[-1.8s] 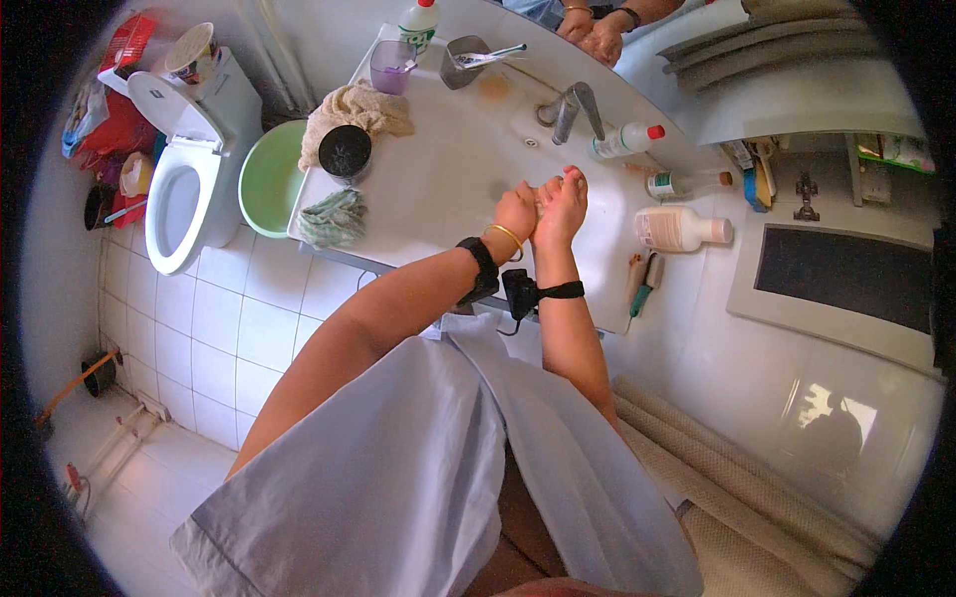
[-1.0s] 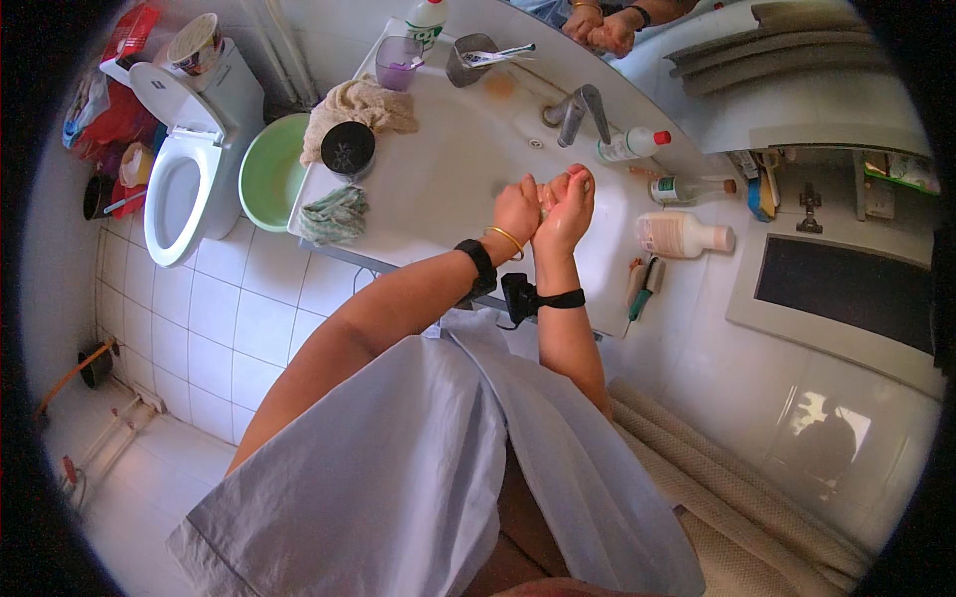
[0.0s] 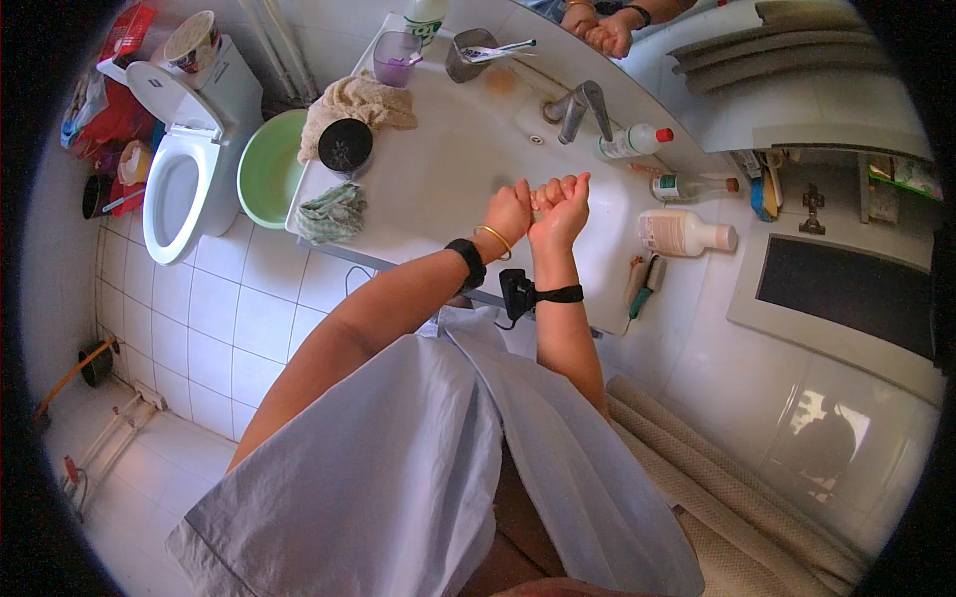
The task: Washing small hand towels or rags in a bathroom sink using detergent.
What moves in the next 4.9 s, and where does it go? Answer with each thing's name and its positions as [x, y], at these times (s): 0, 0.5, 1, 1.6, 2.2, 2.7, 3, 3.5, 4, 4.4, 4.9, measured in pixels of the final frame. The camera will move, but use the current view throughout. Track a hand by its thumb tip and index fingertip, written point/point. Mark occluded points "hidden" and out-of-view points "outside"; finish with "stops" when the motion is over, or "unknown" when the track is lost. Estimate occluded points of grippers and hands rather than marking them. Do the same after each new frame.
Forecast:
thin tan cloth: [535, 201] [538, 202] [540, 201] [549, 178] [571, 242] [600, 282] [664, 326] [670, 572] [479, 388] [534, 468] [498, 526]
left hand: [528, 193]/[523, 194] [531, 194]/[526, 192] [535, 188]/[527, 191] [527, 169]/[534, 152] [534, 261]/[534, 262] [599, 319]/[648, 257] [757, 496]/[810, 405] outside/[771, 534] outside/[581, 555] [284, 299]/[293, 264] [450, 376]/[484, 305]
right hand: [594, 173]/[568, 196] [595, 173]/[573, 196] [599, 170]/[574, 193] [550, 196]/[584, 158] [625, 242]/[626, 225] [641, 329]/[639, 293] [615, 402]/[611, 390] [565, 479]/[613, 442] [499, 386]/[517, 371] [575, 478]/[572, 462] [530, 537]/[545, 506]

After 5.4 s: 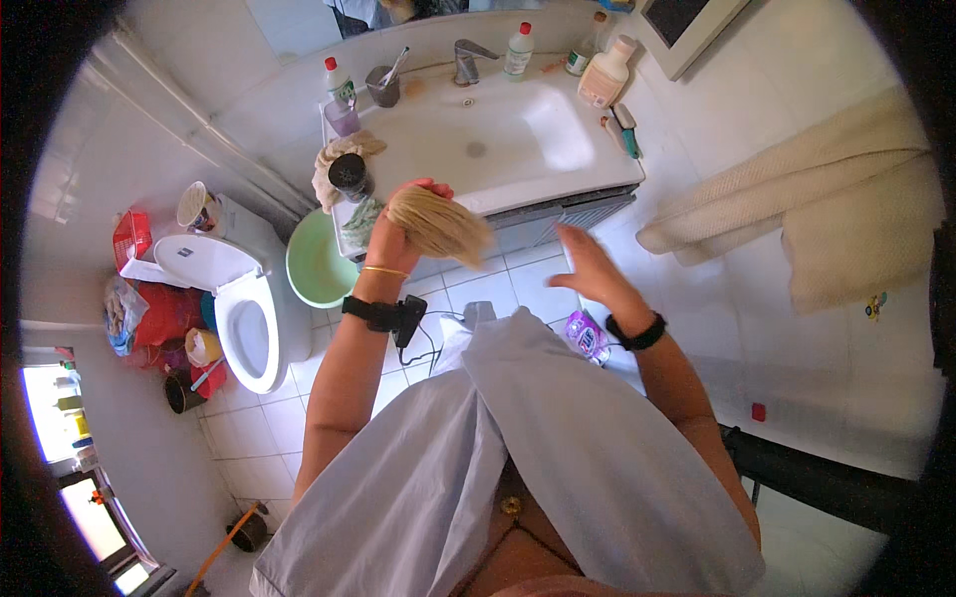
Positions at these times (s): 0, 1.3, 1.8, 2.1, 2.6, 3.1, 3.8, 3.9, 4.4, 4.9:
thin tan cloth: [438, 224] [458, 219] [463, 188] [478, 184] [494, 120] [501, 128] [469, 122] [466, 127] [499, 123] [494, 126]
left hand: [408, 189]/[427, 182] [456, 205]/[465, 184] [461, 201]/[445, 162] [452, 185]/[483, 148] [466, 134]/[467, 90] [483, 128]/[491, 108] [472, 135]/[459, 142] [473, 142]/[459, 144] [459, 128]/[481, 93] [469, 119]/[474, 99]
right hand: [547, 281]/[556, 225] [477, 198]/[482, 165] [461, 221]/[460, 205] [474, 205]/[473, 208] [496, 123]/[495, 130] [513, 116]/[498, 157] [478, 116]/[474, 109] [478, 124]/[471, 113] [474, 115]/[477, 127] [467, 125]/[476, 138]

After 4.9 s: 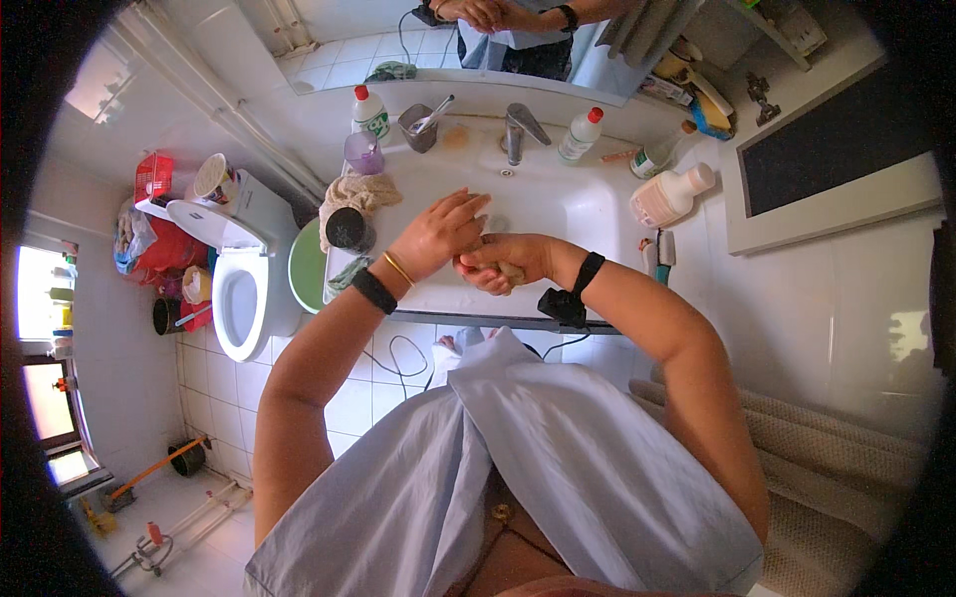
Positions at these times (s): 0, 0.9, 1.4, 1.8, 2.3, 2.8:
thin tan cloth: [494, 264] [475, 207] [469, 201] [466, 202] [423, 232] [308, 356]
left hand: [472, 241]/[485, 220] [476, 218]/[469, 218] [483, 212]/[475, 220] [483, 212]/[473, 220] [410, 245]/[426, 234] [291, 374]/[309, 335]
right hand: [461, 258]/[469, 272] [473, 201]/[484, 199] [458, 195]/[476, 191] [457, 198]/[475, 194] [425, 269]/[438, 235] [381, 368]/[359, 346]

